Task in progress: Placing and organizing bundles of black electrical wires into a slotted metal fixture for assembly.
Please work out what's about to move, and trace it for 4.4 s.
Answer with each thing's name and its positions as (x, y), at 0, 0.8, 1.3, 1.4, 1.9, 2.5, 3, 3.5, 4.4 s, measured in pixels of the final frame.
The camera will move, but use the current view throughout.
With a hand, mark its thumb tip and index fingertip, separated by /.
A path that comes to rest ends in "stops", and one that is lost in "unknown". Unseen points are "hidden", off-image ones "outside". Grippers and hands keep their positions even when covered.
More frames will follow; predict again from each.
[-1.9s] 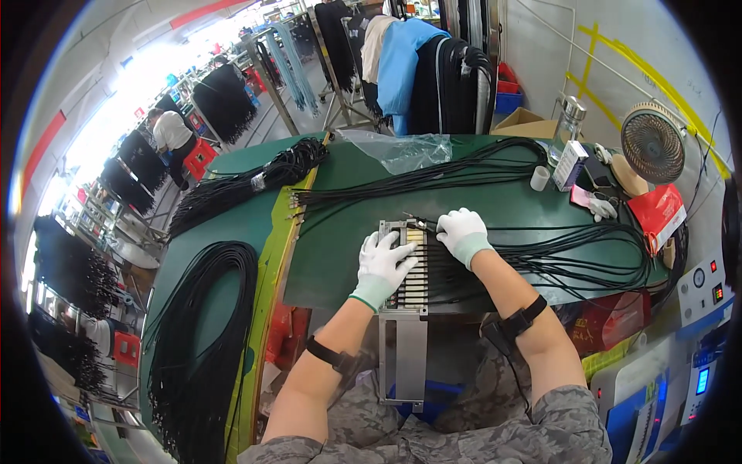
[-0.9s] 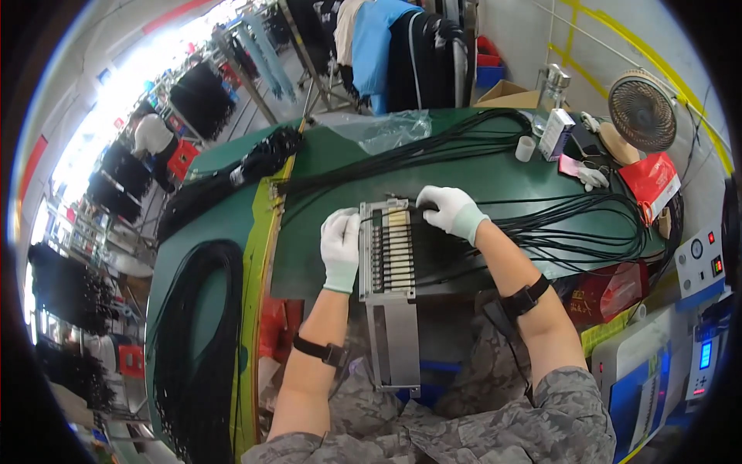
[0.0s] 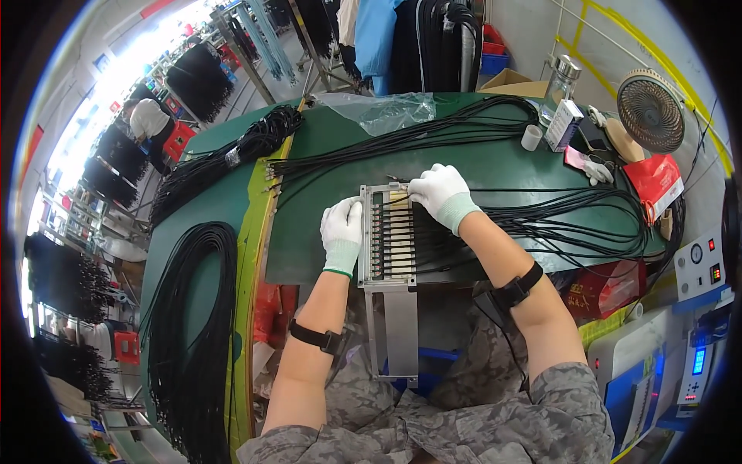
single black cable with connector: hidden (513, 192) (511, 205) (512, 209) (505, 204) (515, 199) (516, 195) (515, 197) hidden
single black cable with connector: hidden hidden (511, 188) (511, 188) (511, 188) (511, 188) (511, 188) (511, 188) (522, 202)
left hand: (359, 205)/(358, 200) (404, 227)/(403, 214) (393, 210)/(386, 212) (395, 212)/(388, 214) (383, 208)/(384, 215) (380, 205)/(379, 211) (365, 201)/(365, 201) (369, 205)/(371, 198) (406, 222)/(402, 203)
right hand: (412, 197)/(417, 194) (422, 193)/(424, 189) (409, 214)/(409, 206) (405, 219)/(406, 212) (401, 214)/(406, 208) (424, 205)/(424, 200) (431, 199)/(435, 196) (435, 206)/(438, 203) (442, 191)/(439, 186)

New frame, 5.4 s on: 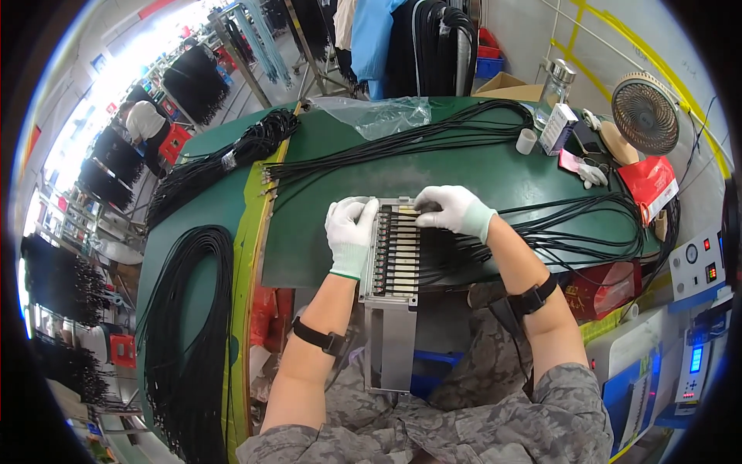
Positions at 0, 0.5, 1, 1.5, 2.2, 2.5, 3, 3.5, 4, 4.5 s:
slotted metal fixture with hinged lid: (391, 285) (391, 285) (391, 285) (391, 285) (392, 286) (385, 263) (387, 245) (398, 228) (391, 238) (380, 249)
slotted metal fixture with hinged lid: hidden hidden hidden hidden hidden hidden hidden (630, 396) (633, 390) (532, 339)
bundle of black cables: hidden hidden hidden hidden hidden hidden hidden (576, 417) (570, 405) (536, 413)
left hand: (373, 206)/(369, 208) (367, 207)/(366, 205) (367, 207)/(366, 202) (396, 224)/(397, 208) (376, 204)/(377, 188) (346, 213)/(362, 202) (393, 299)/(378, 236) (384, 283)/(371, 219) (390, 274)/(371, 232) (491, 363)/(508, 321)
right hand: (419, 218)/(421, 215) (421, 203)/(425, 202) (417, 203)/(421, 203) (418, 213)/(415, 211) (398, 370)/(374, 370) (403, 297)/(390, 268) (448, 246)/(447, 227) (635, 407)/(636, 414) (647, 412)/(651, 413) (611, 306)/(596, 300)

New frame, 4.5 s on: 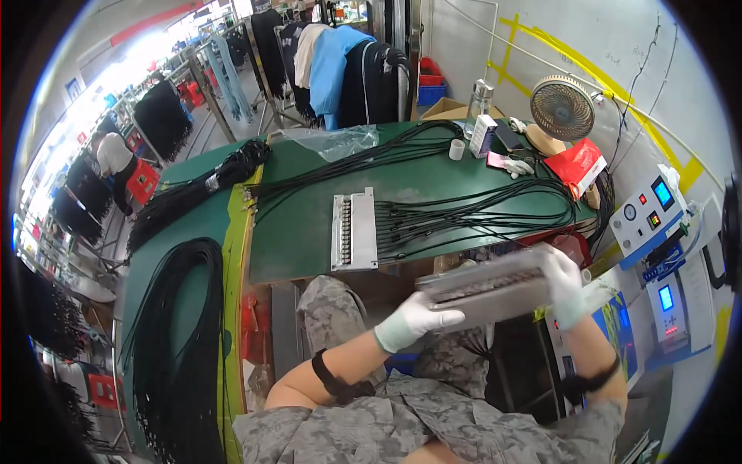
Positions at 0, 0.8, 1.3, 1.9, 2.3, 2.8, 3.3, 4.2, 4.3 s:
slotted metal fixture with hinged lid: (354, 231) (367, 218) (593, 157) (649, 346) (615, 354) (616, 356) (613, 360) (620, 347) (620, 348)
slotted metal fixture with hinged lid: (487, 290) (399, 265) (391, 241) (370, 221) (365, 221) (368, 222) (382, 226) (359, 221) (359, 221)
bundle of black cables: (475, 216) (510, 207) (549, 224) (594, 373) (571, 382) (569, 381) (567, 379) (574, 375) (575, 376)
bundle of black cables: (510, 354) (444, 308) (442, 303) (442, 293) (442, 295) (449, 299) (447, 291) (440, 297) (440, 297)
left hand: (455, 310)/(463, 279) (376, 276)/(379, 259) (360, 251)/(368, 235) (343, 220)/(350, 218) (340, 221)/(347, 219) (342, 221)/(347, 218) (352, 228)/(357, 220) (333, 222)/(339, 221) (333, 222)/(339, 221)
right hand: (549, 253)/(537, 254) (356, 195)/(372, 189) (644, 163)/(642, 149) (658, 366)/(651, 364) (626, 366)/(622, 378) (624, 373)/(626, 381) (627, 374)/(637, 374) (623, 367)/(617, 378) (623, 368)/(617, 378)

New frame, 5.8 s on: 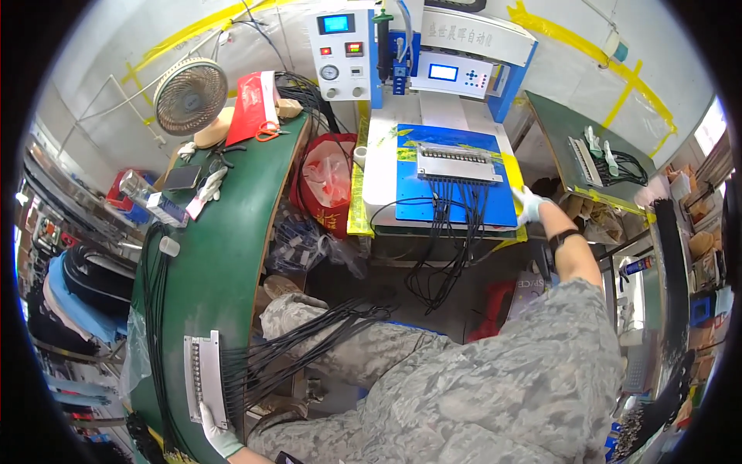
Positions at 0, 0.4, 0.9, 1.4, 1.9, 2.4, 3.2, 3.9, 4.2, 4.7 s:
slotted metal fixture with hinged lid: (205, 378) (214, 365) (218, 365) (222, 366) (224, 364) (202, 432) (228, 386) (230, 392) stops
bundle of black cables: (301, 346) (299, 337) (297, 332) (305, 331) (296, 325) (312, 333) (312, 333) (283, 365) (265, 368) (278, 362)
left hand: (200, 403)/(204, 393) (209, 388)/(206, 379) (233, 396)/(223, 394) (250, 403)/(223, 405) (246, 402)/(221, 402) (228, 425)/(205, 424) (258, 434)/(221, 438) (259, 414)/(216, 409) stops
right hand: (517, 212)/(515, 190) (524, 193)/(524, 186) (340, 172)/(333, 165) (218, 316)/(232, 308) (222, 312)/(234, 305) (207, 429)/(185, 418) (278, 302)/(278, 291) (265, 381)/(257, 382) (251, 382)/(257, 389) (285, 374)/(294, 385)

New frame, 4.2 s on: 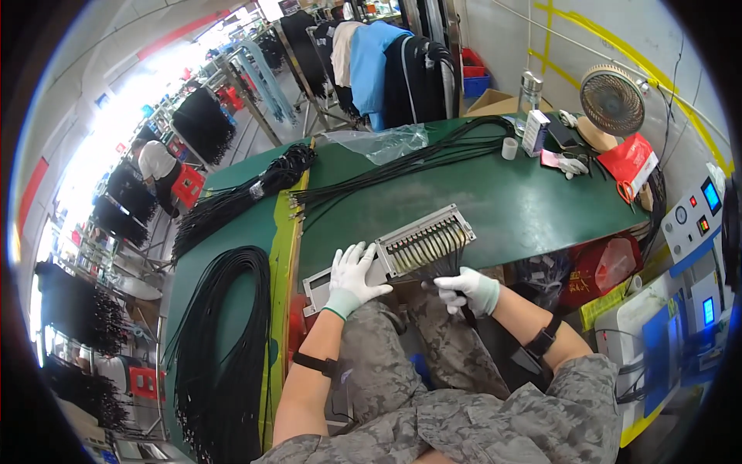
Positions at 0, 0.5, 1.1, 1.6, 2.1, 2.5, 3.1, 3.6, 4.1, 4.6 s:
bundle of black cables: (452, 284) (466, 295) (454, 309) (448, 310) (448, 309) (447, 310) (446, 311) (445, 313) (431, 324) (425, 322)
left hand: (387, 288)/(370, 243) (390, 291)/(372, 245) (433, 322)/(440, 289) (424, 302)/(433, 287) (424, 304)/(432, 290) (424, 305)/(432, 291) (424, 305)/(431, 291) (426, 304)/(433, 292) (437, 309)/(448, 294) (435, 301)/(450, 298)
right hand: (439, 278)/(427, 283) (467, 309)/(456, 320) (452, 332)/(449, 343) (446, 327)/(449, 343) (444, 329)/(449, 347) (443, 332)/(448, 349) (443, 331)/(447, 349) (442, 334)/(448, 351) (435, 354)/(433, 362) (433, 350)/(429, 354)

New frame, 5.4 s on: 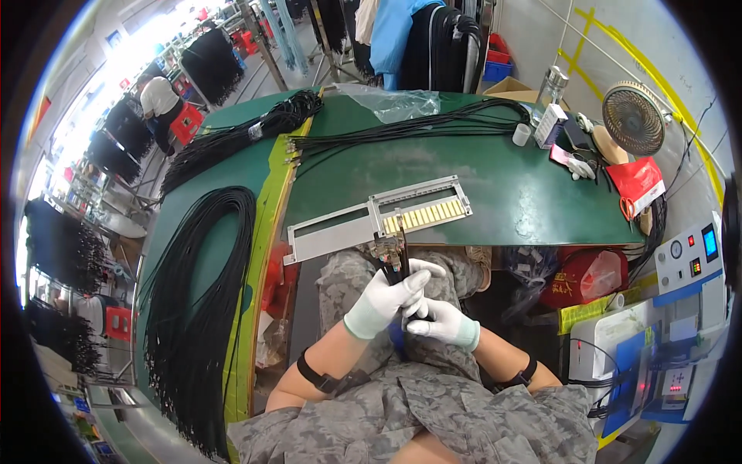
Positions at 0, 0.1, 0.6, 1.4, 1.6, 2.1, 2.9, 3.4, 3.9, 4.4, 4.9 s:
bundle of black cables: (400, 284) (397, 286) (395, 292) (390, 290) (388, 290) (384, 295) (390, 307) (379, 290) (376, 281) (381, 145) (404, 162)
left hand: (422, 274)/(437, 273) (421, 279)/(437, 278) (417, 281)/(432, 281) (408, 271)/(426, 274) (405, 271)/(423, 276) (394, 267)/(413, 271) (380, 263)/(403, 267) (273, 230)/(295, 228) (210, 244)/(220, 236) (209, 210)/(219, 200) (294, 156)/(311, 162)
right hand: (408, 330)/(399, 318) (406, 331)/(399, 320) (402, 334)/(396, 322) (404, 338)/(403, 311) (403, 339)/(402, 311) (406, 334)/(403, 306) (406, 331)/(405, 305) (440, 305)/(442, 287) (489, 286)/(489, 276) (465, 114)/(460, 108) (469, 177)/(473, 157)

